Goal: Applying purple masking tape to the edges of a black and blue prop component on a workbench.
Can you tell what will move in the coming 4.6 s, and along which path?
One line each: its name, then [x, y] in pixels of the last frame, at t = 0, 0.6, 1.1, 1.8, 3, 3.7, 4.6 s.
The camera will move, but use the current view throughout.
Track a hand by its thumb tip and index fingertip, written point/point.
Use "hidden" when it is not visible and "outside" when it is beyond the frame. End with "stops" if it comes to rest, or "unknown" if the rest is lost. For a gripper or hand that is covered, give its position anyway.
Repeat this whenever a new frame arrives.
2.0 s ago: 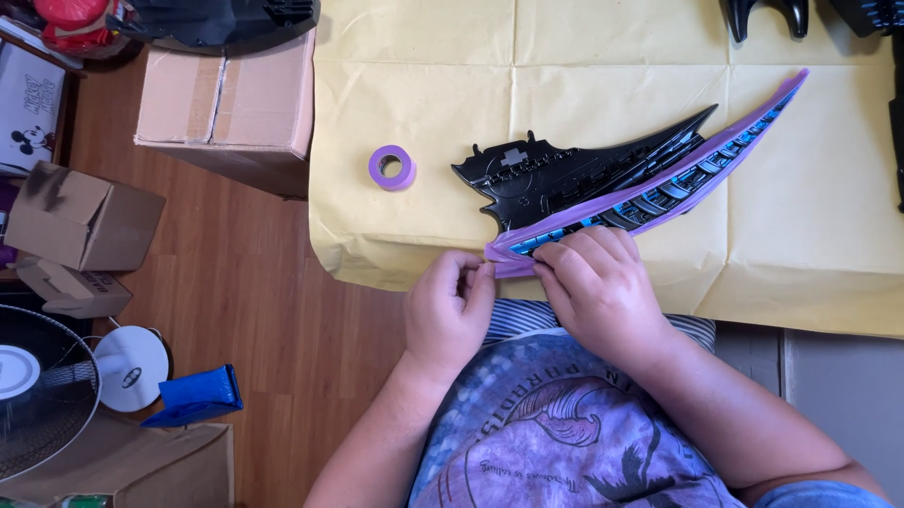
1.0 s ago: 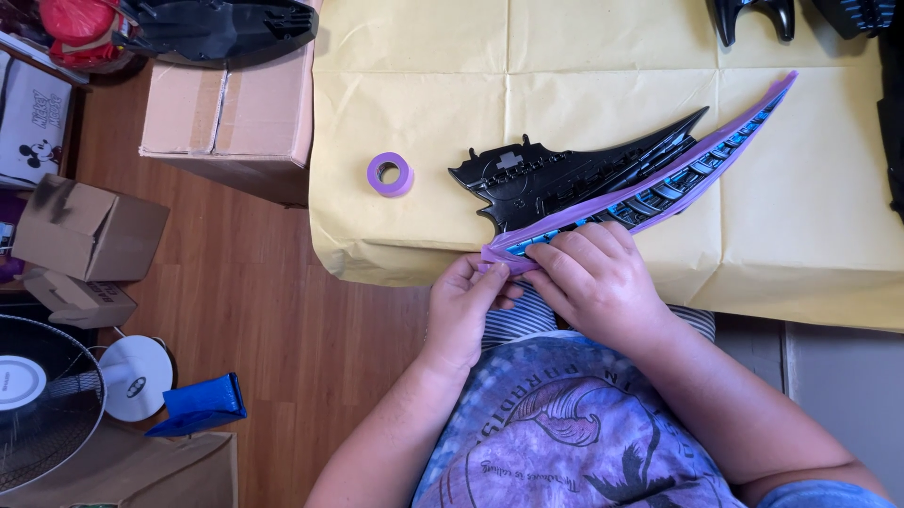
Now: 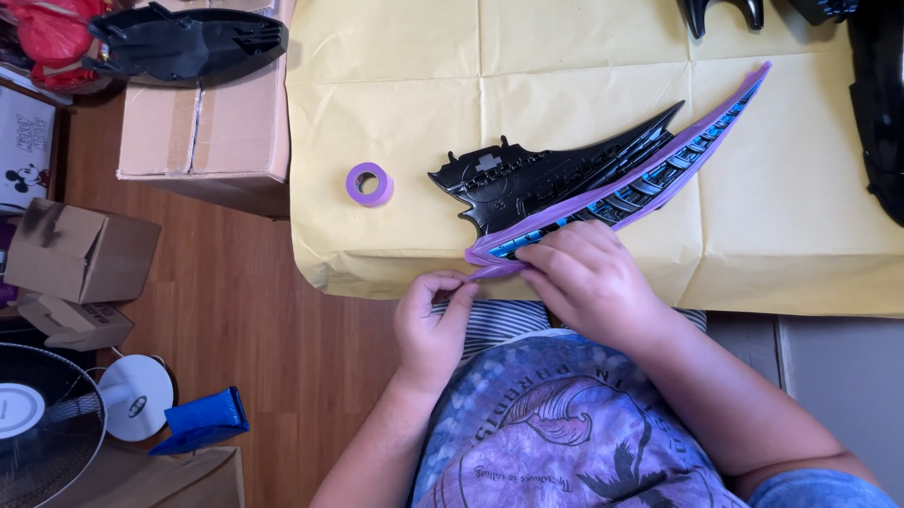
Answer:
black and blue wing piece edged with purple tape: [596, 183] [593, 183] [596, 180] [601, 198] [567, 201] [569, 203] [572, 193]
left hand: [474, 283]/[459, 285] [523, 263]/[510, 246] [527, 248]/[530, 216] [527, 272]/[538, 237] [477, 256]/[485, 211] [491, 253]/[496, 213] [528, 254]/[578, 149]
right hand: [521, 268]/[521, 254] [636, 213]/[638, 205] [659, 216]/[667, 206] [532, 276]/[529, 273] [646, 291]/[633, 291] [824, 155]/[816, 147] [898, 164]/[896, 150]

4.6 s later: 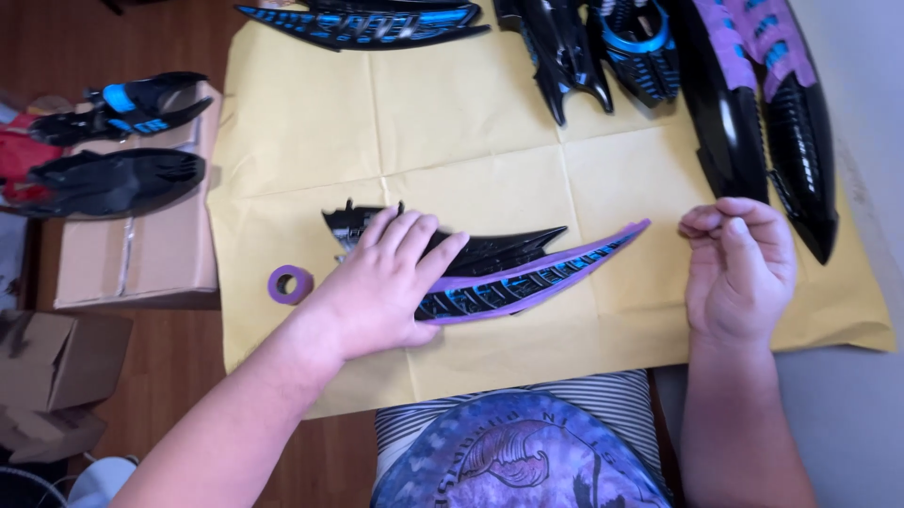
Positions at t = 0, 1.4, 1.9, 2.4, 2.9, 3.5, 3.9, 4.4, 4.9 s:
black and blue wing piece edged with purple tape: [473, 268] [389, 195] [389, 195] [389, 195] [389, 195] [384, 194] [388, 194] [389, 188] [369, 125]
right hand: [731, 220]/[727, 208] [660, 217]/[661, 209] [655, 225]/[655, 215] [641, 227]/[643, 219] [635, 235]/[637, 230] [622, 230]/[626, 223] [458, 246]/[438, 163] [433, 230]/[409, 149] [381, 87]/[375, 41]

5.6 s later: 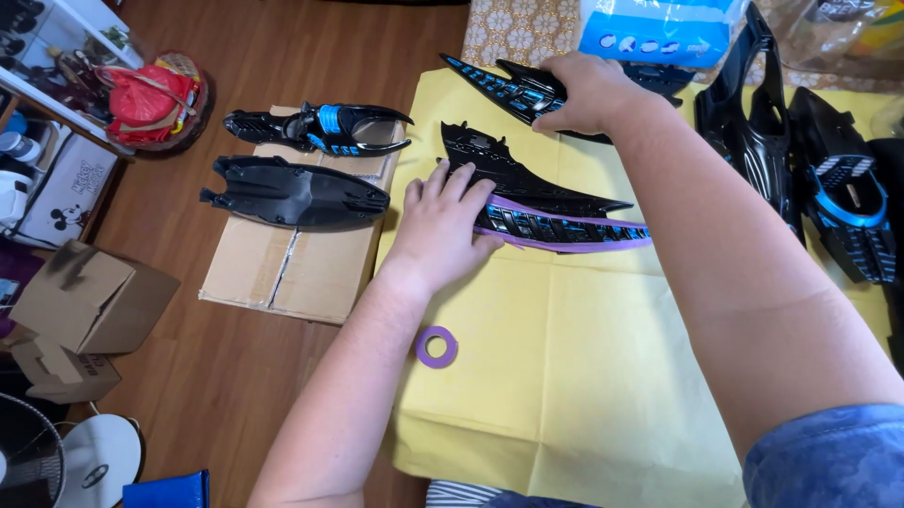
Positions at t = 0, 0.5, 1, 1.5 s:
black and blue wing piece edged with purple tape: [537, 203] [534, 201] [561, 203] [559, 150]
black and blue wing piece without tape: [579, 99] [573, 89] outside outside
left hand: [500, 238]/[489, 183] [503, 238]/[488, 182] [536, 241]/[558, 172] [555, 189]/[555, 132]
right hand: [531, 127]/[544, 65] [503, 109]/[533, 63] outside outside

